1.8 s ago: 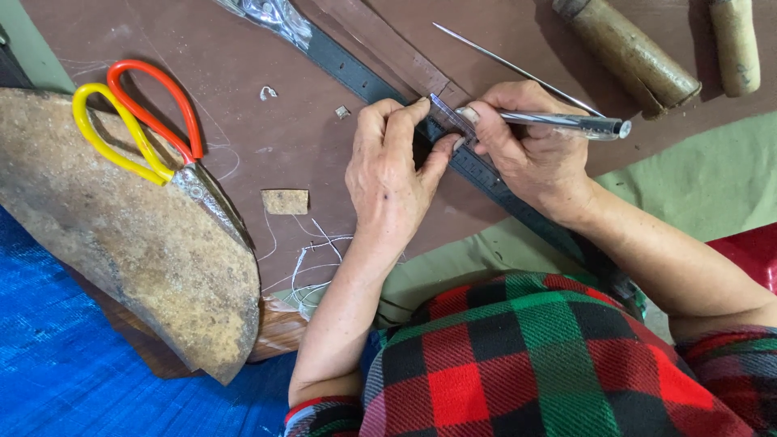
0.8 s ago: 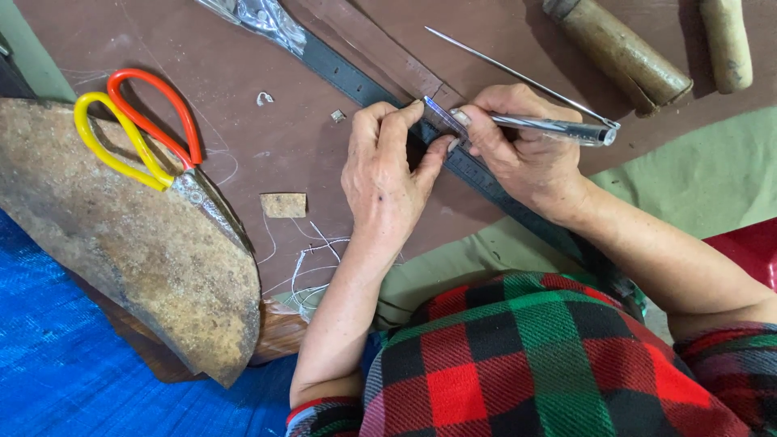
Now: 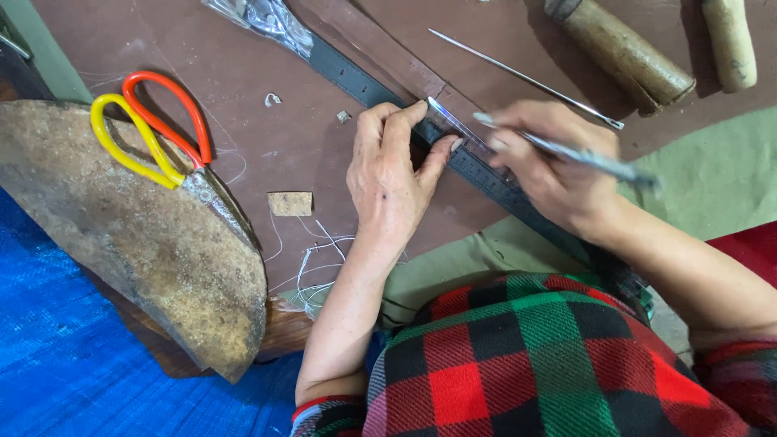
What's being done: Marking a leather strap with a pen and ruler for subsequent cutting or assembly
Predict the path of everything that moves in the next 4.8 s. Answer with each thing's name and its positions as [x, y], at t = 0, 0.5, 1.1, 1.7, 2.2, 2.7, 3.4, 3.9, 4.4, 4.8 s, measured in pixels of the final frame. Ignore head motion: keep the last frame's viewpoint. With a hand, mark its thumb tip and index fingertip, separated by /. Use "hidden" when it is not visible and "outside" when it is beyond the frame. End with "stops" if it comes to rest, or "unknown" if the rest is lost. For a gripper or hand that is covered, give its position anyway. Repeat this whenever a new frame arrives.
silver pen: [565, 152] [605, 224] [610, 219] [608, 218] [606, 217] [607, 217] [564, 230] [563, 230] [570, 232] [571, 232]
clear plastic ruler: [482, 152] [492, 160] [509, 166] stops
left hand: [452, 140]/[418, 106] [456, 140]/[423, 104] [468, 152]/[437, 114] [468, 151]/[438, 116] [472, 154]/[441, 117] [471, 154]/[440, 119] [470, 152]/[443, 120] stops
right hand: [496, 140]/[496, 122] [564, 201]/[577, 179] [569, 198]/[578, 176] [568, 195]/[575, 174] [568, 193]/[575, 174] [570, 193]/[576, 173] [522, 232]/[535, 197] [525, 219]/[531, 196] [531, 218]/[536, 198] [532, 216]/[537, 198]

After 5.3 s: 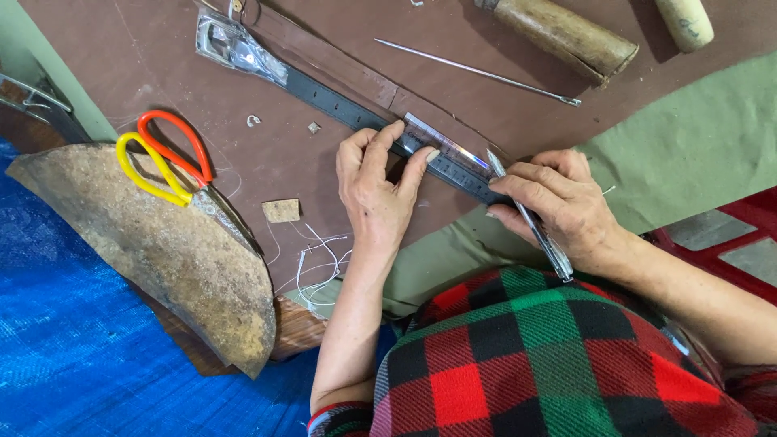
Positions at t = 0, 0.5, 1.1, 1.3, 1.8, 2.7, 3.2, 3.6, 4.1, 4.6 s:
silver pen: [528, 215] [527, 214] [526, 214] [525, 214] [570, 158] [505, 124] [502, 128] [500, 132] stops
left hand: [428, 151]/[396, 125] [431, 151]/[411, 137] [430, 153]/[420, 148] [431, 152]/[423, 152] [435, 153]/[420, 149] [423, 153]/[418, 159] stops
right hand: [495, 199]/[494, 185] [492, 200]/[491, 186] [492, 201]/[491, 185] [492, 200]/[492, 185] [512, 160]/[505, 138] [445, 122]/[444, 118] stops

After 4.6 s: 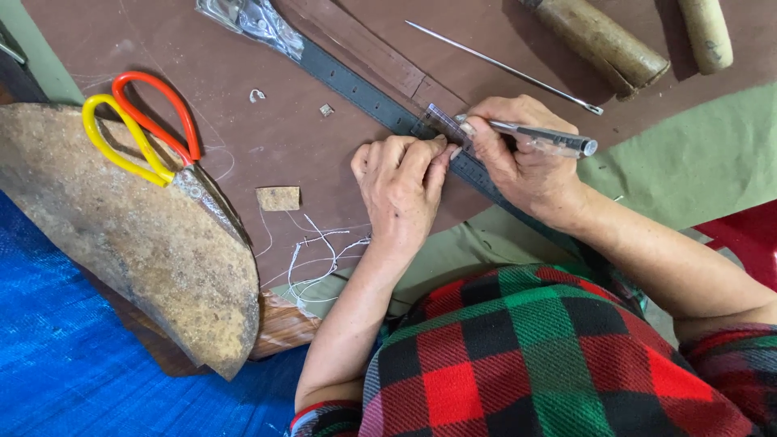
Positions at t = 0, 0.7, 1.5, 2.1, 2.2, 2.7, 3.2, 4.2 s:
silver pen: [529, 134] [539, 130] [592, 212] [592, 209] [590, 209] [591, 208] [587, 207] [578, 209]
clear plastic ruler: [478, 157] [482, 158] [495, 161] [503, 169] stops
left hand: [450, 147]/[443, 152] [451, 147]/[444, 152] [459, 149]/[425, 115] [470, 161]/[439, 128] stops
right hand: [471, 116]/[472, 109] [478, 115]/[476, 114] [556, 195]/[560, 175] [554, 191]/[557, 173] [553, 190]/[557, 173] [551, 189]/[557, 172] [549, 189]/[554, 171] [536, 197]/[547, 175]

